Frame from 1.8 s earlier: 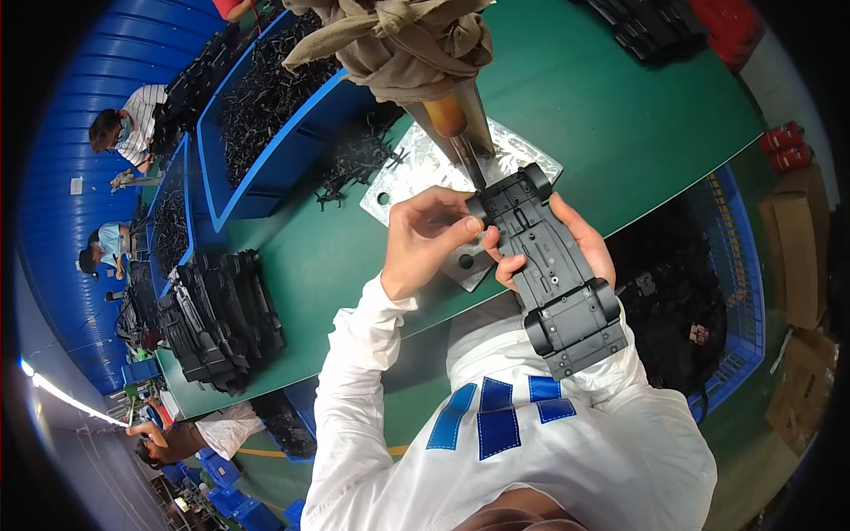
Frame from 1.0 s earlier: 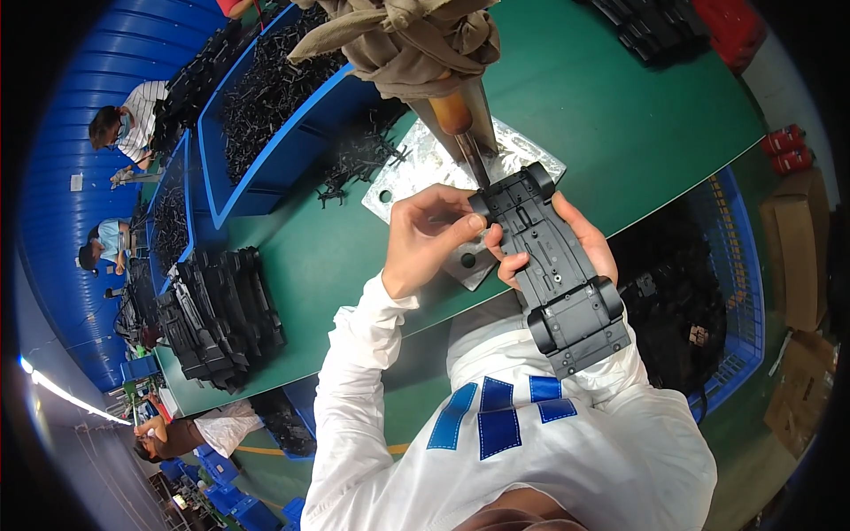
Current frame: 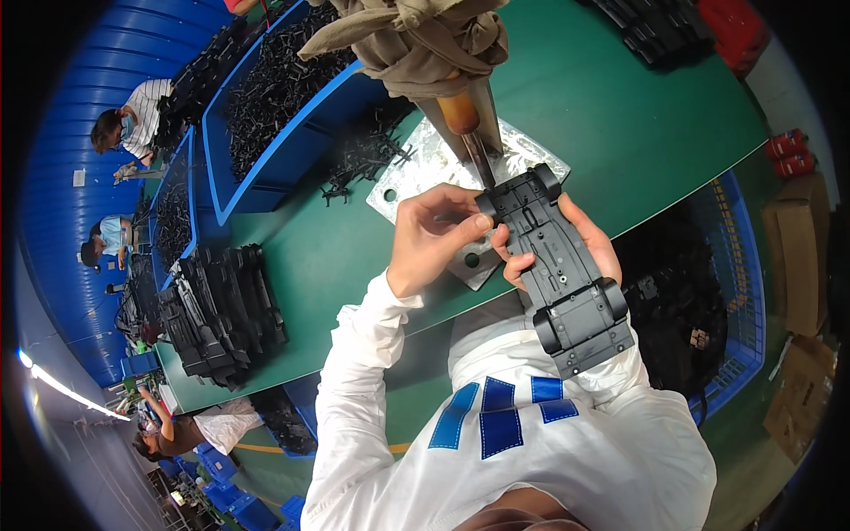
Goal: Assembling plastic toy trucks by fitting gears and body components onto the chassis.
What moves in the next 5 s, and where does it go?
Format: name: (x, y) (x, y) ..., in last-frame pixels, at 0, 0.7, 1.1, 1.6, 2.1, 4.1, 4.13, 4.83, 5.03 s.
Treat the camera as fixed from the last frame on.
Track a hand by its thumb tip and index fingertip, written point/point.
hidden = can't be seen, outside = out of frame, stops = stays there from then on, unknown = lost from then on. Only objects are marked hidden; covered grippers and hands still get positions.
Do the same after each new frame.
black plastic toy truck chassis: (556, 268) (544, 257) (538, 252) (536, 245) stops
left hand: (486, 221)/(480, 202) (481, 210)/(475, 199) (472, 202)/(473, 194) (468, 194)/(471, 187) (463, 187)/(467, 183) stops
right hand: (564, 191)/(510, 197) (554, 190)/(506, 191) (546, 187)/(500, 188) (544, 180)/(498, 185) stops

